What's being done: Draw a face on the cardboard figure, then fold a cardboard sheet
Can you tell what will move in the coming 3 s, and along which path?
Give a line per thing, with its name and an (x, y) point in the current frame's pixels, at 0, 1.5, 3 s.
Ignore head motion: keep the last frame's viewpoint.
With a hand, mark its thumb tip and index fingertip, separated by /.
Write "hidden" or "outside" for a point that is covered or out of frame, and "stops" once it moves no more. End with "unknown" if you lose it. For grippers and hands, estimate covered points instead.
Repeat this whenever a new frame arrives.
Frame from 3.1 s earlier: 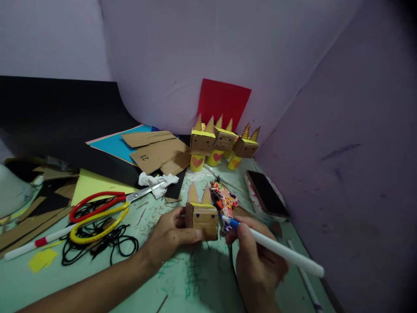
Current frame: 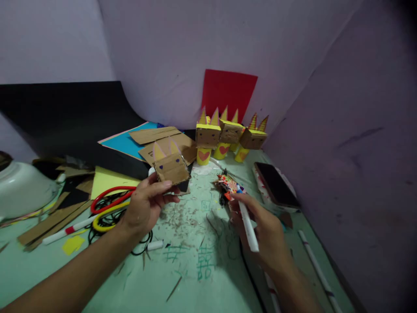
cardboard figure head with pointed ears: (171, 169) (181, 182) (169, 172)
white marker with blue band: (248, 224) (221, 236) (204, 261)
white marker cap: (155, 245) (194, 220) (174, 225)
left hand: (171, 183)/(171, 172) (189, 193)/(181, 184) (171, 179)/(168, 185)
right hand: (235, 214)/(230, 198) (197, 227)/(209, 217) (188, 250)/(186, 247)

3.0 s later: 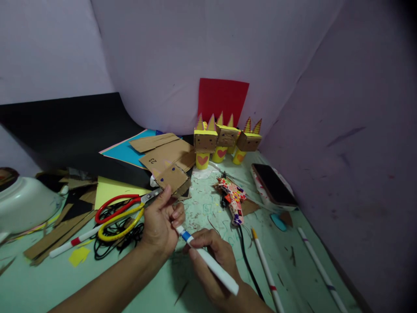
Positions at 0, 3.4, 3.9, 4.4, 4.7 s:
cardboard figure head with pointed ears: (172, 178) (161, 172) (202, 196) (207, 202) (206, 206)
white marker with blue band: (210, 262) (292, 260) stops
white marker with purple band: (321, 270) hidden (263, 229) (255, 198) (237, 208)
white marker cap: (180, 230) (279, 228) stops
left hand: (174, 185)/(172, 191) (163, 181)/(162, 186) (201, 203)/(199, 187) (202, 206)/(203, 195) (206, 213)/(203, 198)

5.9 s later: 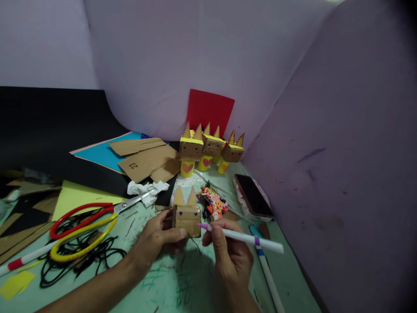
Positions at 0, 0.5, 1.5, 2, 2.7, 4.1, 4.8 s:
white marker with purple band: (243, 237) (242, 245) (231, 236) (230, 237) (228, 237) (256, 239) (231, 242)
right hand: (214, 227)/(206, 233) (210, 228)/(204, 229) (203, 227)/(197, 229) (202, 228)/(197, 227) (200, 229)/(194, 229) (225, 220)/(219, 223) (205, 232)/(199, 232)

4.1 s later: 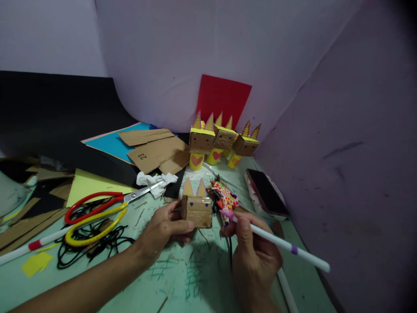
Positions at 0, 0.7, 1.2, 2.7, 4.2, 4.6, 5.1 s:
white marker with purple band: (275, 241) (246, 241) (246, 237) (242, 234) (243, 232) stops
right hand: (239, 217)/(231, 219) (216, 228)/(210, 228) (217, 223)/(209, 226) (213, 223)/(207, 223) stops

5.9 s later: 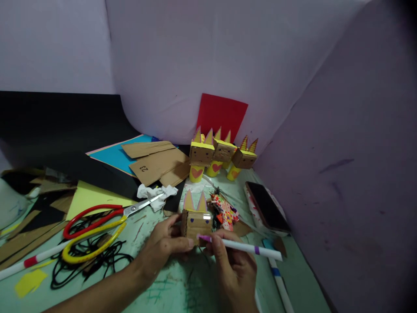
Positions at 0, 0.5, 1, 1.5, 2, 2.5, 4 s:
white marker with purple band: (242, 247) (242, 246) (241, 248) (241, 249) (243, 247) (241, 249) (249, 257)
right hand: (215, 237)/(206, 242) (215, 238)/(206, 243) (211, 240)/(204, 243) (211, 240)/(204, 242) (216, 236)/(207, 243) (212, 238)/(204, 242) (220, 242)/(214, 246)

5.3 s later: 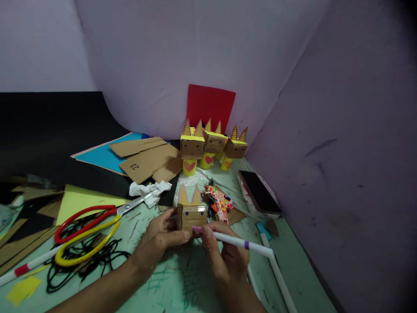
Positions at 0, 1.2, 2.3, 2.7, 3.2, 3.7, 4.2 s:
white marker with purple band: (235, 241) (245, 232) (240, 231) (239, 227) (240, 227) (242, 228) (250, 231)
right hand: (207, 230)/(200, 234) (218, 221)/(208, 227) (212, 222)/(207, 224) (213, 221)/(206, 228) (214, 219)/(207, 227) (217, 218)/(210, 225) (225, 217)/(223, 214)

